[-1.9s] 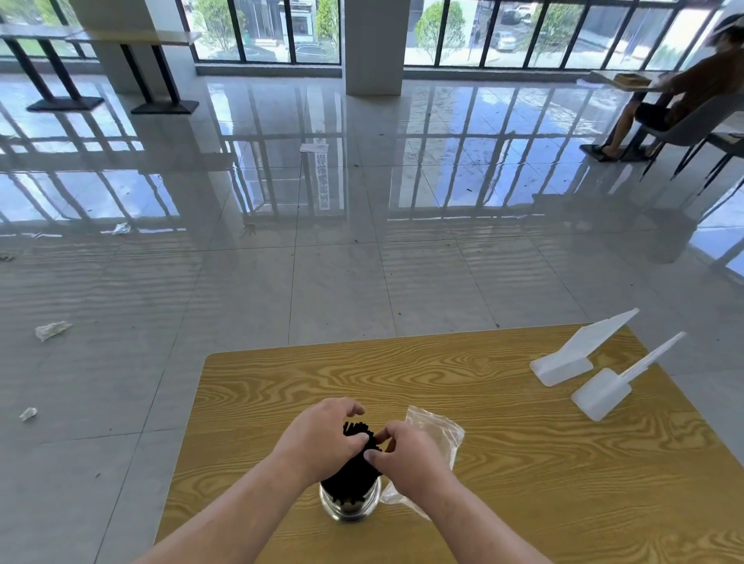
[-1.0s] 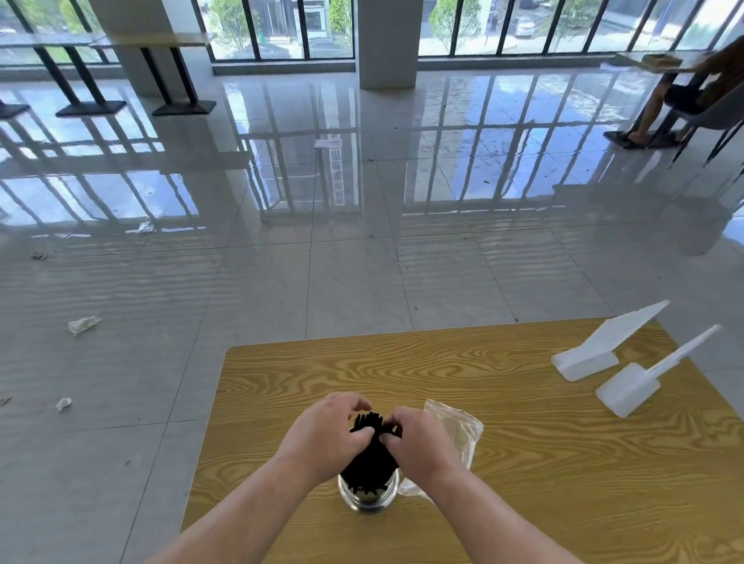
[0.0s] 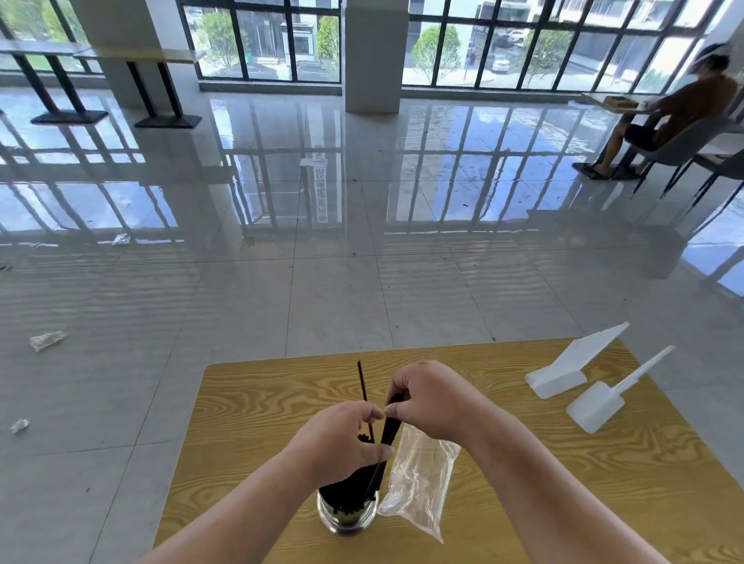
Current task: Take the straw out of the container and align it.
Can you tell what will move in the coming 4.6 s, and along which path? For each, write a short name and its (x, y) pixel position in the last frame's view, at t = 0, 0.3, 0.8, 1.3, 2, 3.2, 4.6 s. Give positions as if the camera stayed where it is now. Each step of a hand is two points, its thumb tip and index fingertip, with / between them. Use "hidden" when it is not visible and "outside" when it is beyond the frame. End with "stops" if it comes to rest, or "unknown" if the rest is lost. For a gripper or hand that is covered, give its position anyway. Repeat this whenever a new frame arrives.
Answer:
bundle of black straws: (389, 433) (392, 430) (390, 432) (394, 438) (395, 390) (357, 403) (386, 410)
left hand: (394, 449)/(385, 413) (399, 450)/(398, 441) (403, 455)/(392, 433) (414, 458)/(388, 400) (418, 418)/(405, 397) (368, 355)/(382, 383) (385, 371)/(384, 394)
right hand: (385, 407)/(392, 409) (387, 406)/(393, 407) (386, 408)/(390, 411) (389, 415)/(392, 418) (408, 363)/(413, 365) (363, 383)/(335, 385) (371, 406)/(347, 412)

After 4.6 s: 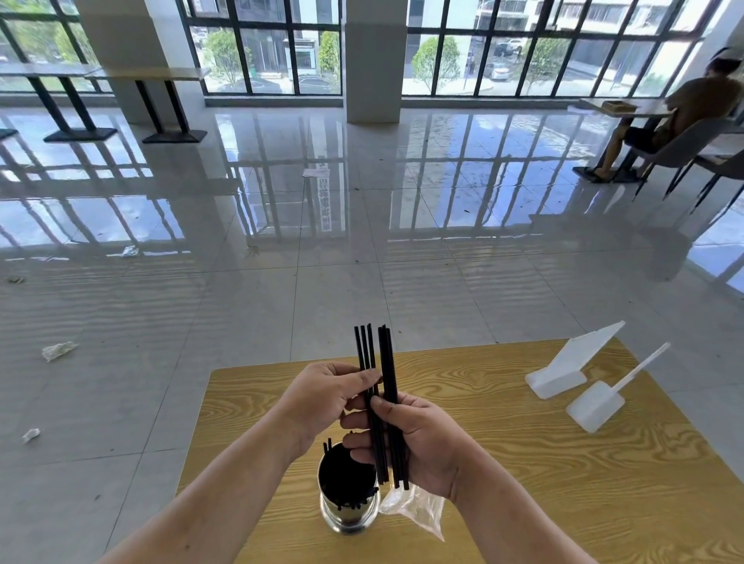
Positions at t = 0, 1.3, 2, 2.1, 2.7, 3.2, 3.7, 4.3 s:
bundle of black straws: (381, 405) (413, 395) (386, 415) (386, 415) (384, 422) (386, 418) (382, 418) (410, 421)
left hand: (380, 367)/(380, 390) (375, 371)/(381, 372) (383, 372)/(383, 393) (381, 372)/(384, 395) (350, 325)/(357, 335) (368, 338)/(371, 345) (370, 349)/(371, 357) (341, 326)/(338, 326)
right hand: (366, 400)/(344, 406) (398, 379)/(387, 385) (360, 398)/(353, 417) (361, 399)/(354, 417) (360, 423)/(353, 432) (362, 414)/(352, 426) (358, 411)/(346, 425) (391, 406)/(378, 410)

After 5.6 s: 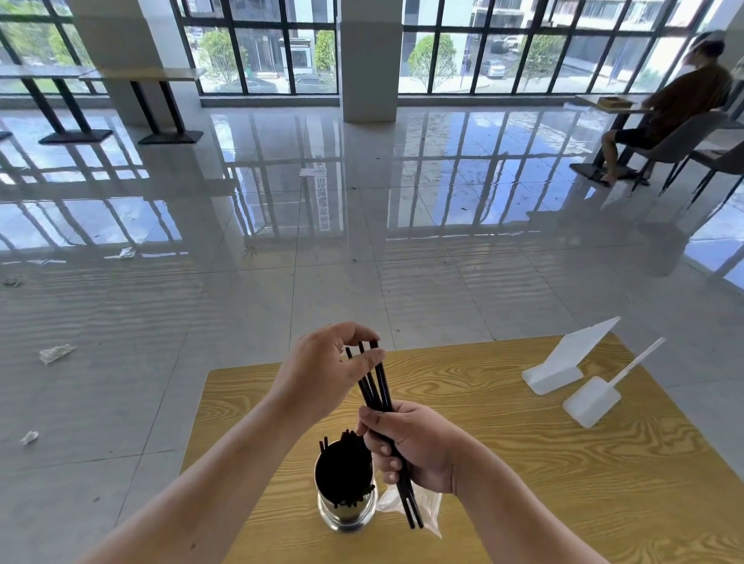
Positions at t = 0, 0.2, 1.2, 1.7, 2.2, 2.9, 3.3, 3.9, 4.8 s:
bundle of black straws: (386, 428) (384, 432) (421, 371) (409, 339) (367, 372) (367, 376) (370, 379) (371, 382) (369, 385)
left hand: (381, 349)/(376, 340) (379, 338)/(371, 340) (400, 362)/(377, 330) (419, 369)/(398, 325) (371, 329)/(378, 350) (377, 348)/(385, 368) (378, 352)/(387, 373) (380, 355)/(390, 376) (381, 365)/(386, 388)
right hand: (356, 412)/(363, 434) (353, 419)/(361, 439) (412, 336)/(402, 346) (376, 333)/(369, 351) (350, 372)/(338, 386) (350, 377)/(329, 389) (353, 380)/(333, 393) (354, 383)/(336, 397) (363, 398)/(361, 415)

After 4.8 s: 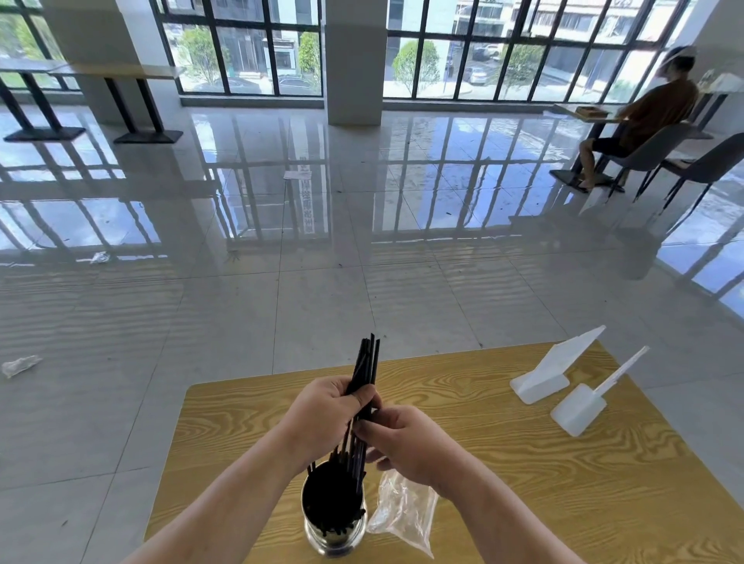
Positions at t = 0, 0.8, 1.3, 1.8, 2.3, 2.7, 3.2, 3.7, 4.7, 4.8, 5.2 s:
bundle of black straws: (359, 407) (369, 409) (359, 401) (348, 448) hidden hidden hidden hidden (343, 464) (341, 461) (356, 424)
left hand: (371, 386)/(377, 410) (376, 393)/(389, 409) (358, 427)/(374, 422) (327, 444)/(346, 432) (339, 507)/(334, 488) (344, 527)/(343, 492) (360, 511)/(355, 496) (355, 486)/(359, 483) (353, 454)/(360, 447) (353, 453)/(356, 446) (362, 406)/(346, 378)
right hand: (352, 422)/(351, 440) (367, 373)/(373, 393) (356, 382)/(364, 398) (333, 455)/(331, 451) (353, 480)/(375, 485) (369, 481)/(374, 500) (380, 498)/(388, 518) (370, 504)/(372, 517) (319, 484)/(321, 464) (322, 475)/(312, 469) (350, 395)/(355, 429)

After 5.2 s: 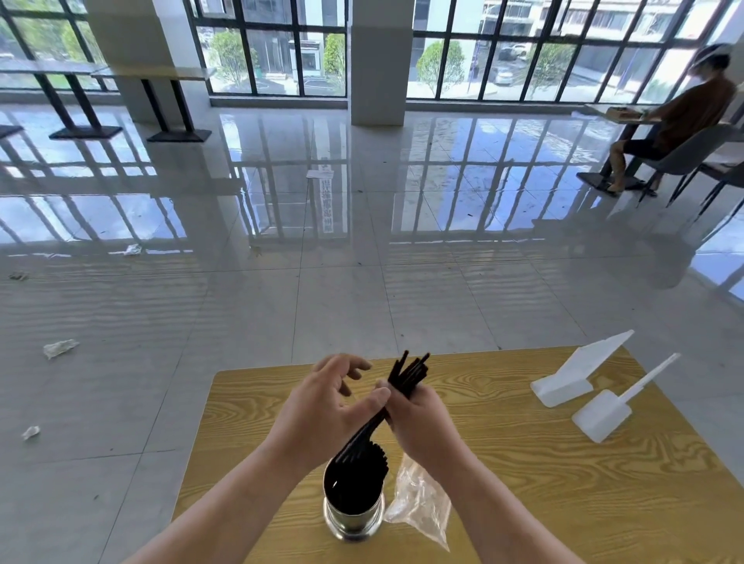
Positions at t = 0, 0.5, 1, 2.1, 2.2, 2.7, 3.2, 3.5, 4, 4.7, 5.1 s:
bundle of black straws: (381, 410) (388, 395) (409, 403) (397, 430) (398, 429) (437, 421) (397, 433) (426, 422) (450, 418) (423, 415) (416, 423)
single black straw: hidden hidden hidden hidden hidden (365, 422) (381, 421) (374, 382) (377, 411) (368, 449) (384, 405)
left hand: (390, 392)/(373, 366) (401, 412)/(392, 432) (388, 375)/(368, 394) (385, 373)/(386, 385) (382, 372)/(384, 381) (371, 395)/(374, 396) (385, 382)/(386, 388) (358, 370)/(370, 368) (381, 421)/(381, 416) (398, 425)/(383, 405) (384, 371)/(388, 389)
right hand: (377, 382)/(380, 415) (387, 374)/(372, 385) (401, 375)/(378, 381) (378, 399)/(359, 410) (378, 398)/(362, 408) (427, 393)/(414, 401) (379, 404)/(364, 417) (415, 396)/(401, 404) (445, 392)/(428, 396) (410, 386)/(392, 394) (396, 394)/(377, 402)

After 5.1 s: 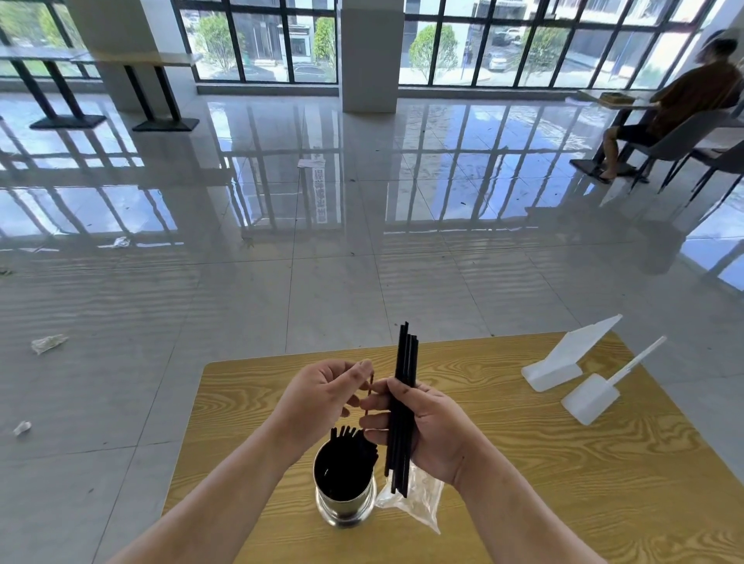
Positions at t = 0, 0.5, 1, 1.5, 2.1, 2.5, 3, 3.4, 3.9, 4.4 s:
bundle of black straws: (402, 409) (395, 430) (418, 424) (414, 427) (429, 415) (415, 400) (410, 427) (409, 428) (398, 437) (367, 443)
single black straw: (370, 392) (356, 394) (346, 396) (339, 399) (331, 360) (342, 359) (328, 432) (334, 438) hidden hidden
left hand: (369, 358)/(375, 376) (383, 376)/(388, 395) (351, 387)/(347, 394) (341, 410)/(325, 409) (331, 378)/(327, 384) (344, 392)/(341, 388) (324, 448)/(335, 435) (335, 414)/(343, 437) (338, 390)/(346, 415) (369, 392)/(372, 412)
right hand: (382, 381)/(363, 389) (369, 403)/(351, 415) (397, 403)/(384, 412) (396, 411)/(383, 422) (411, 393)/(399, 403) (395, 375)/(379, 383) (393, 400)/(377, 410) (391, 399)/(375, 408) (376, 409)/(358, 419) (343, 413)/(322, 436)

